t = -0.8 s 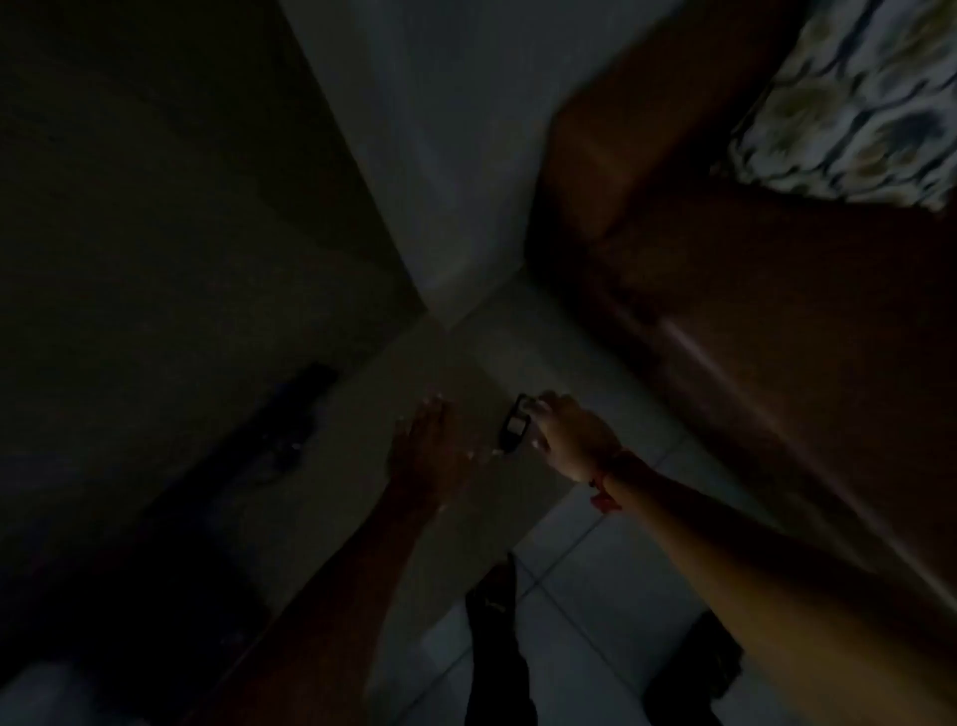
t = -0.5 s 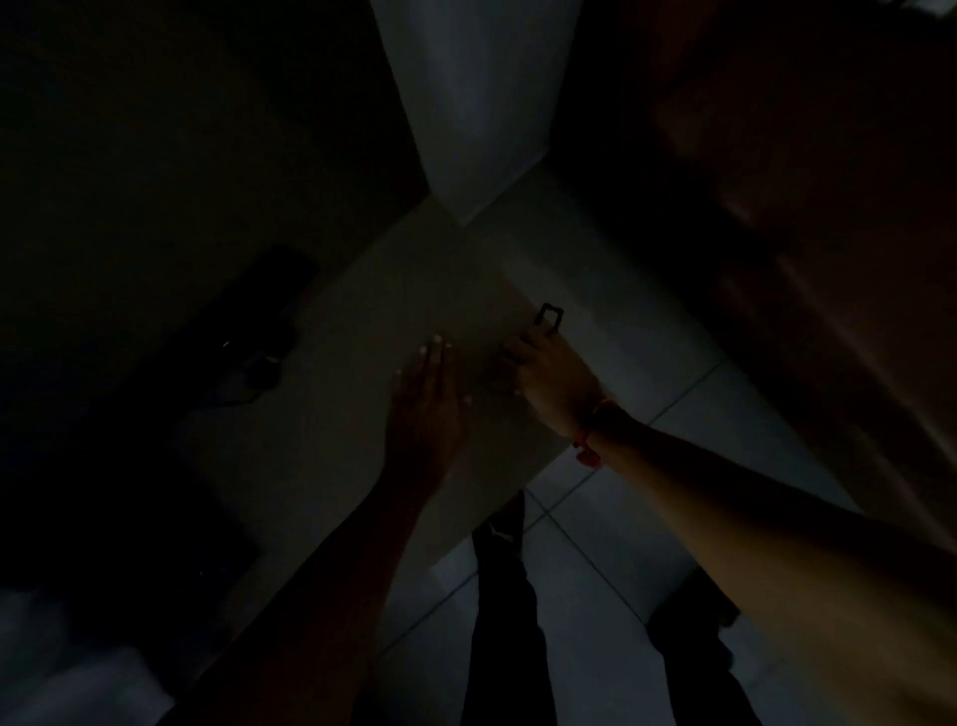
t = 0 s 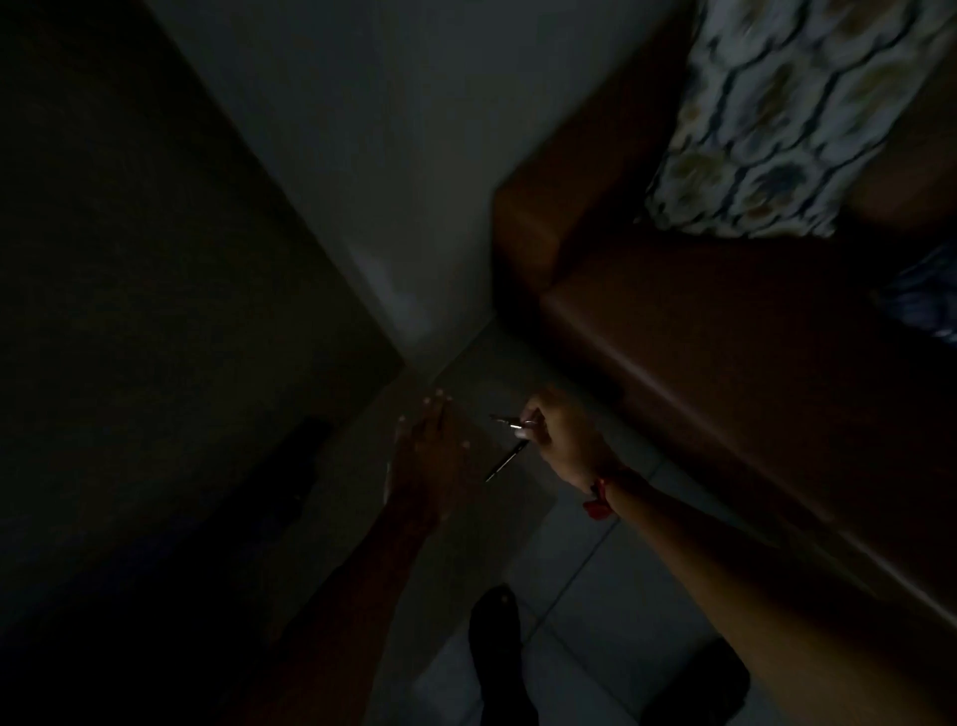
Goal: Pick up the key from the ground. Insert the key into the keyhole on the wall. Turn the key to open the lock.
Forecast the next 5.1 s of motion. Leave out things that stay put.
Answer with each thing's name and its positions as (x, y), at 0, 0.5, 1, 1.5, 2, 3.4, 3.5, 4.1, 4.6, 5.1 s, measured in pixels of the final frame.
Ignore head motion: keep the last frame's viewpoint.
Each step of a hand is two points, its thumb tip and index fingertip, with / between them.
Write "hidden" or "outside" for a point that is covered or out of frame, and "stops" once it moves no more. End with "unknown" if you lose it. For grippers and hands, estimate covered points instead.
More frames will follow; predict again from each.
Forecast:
keys with black house-shaped keychain: (513, 446) outside hidden hidden hidden hidden hidden hidden hidden hidden
left hand: (461, 437)/(447, 395) outside unknown

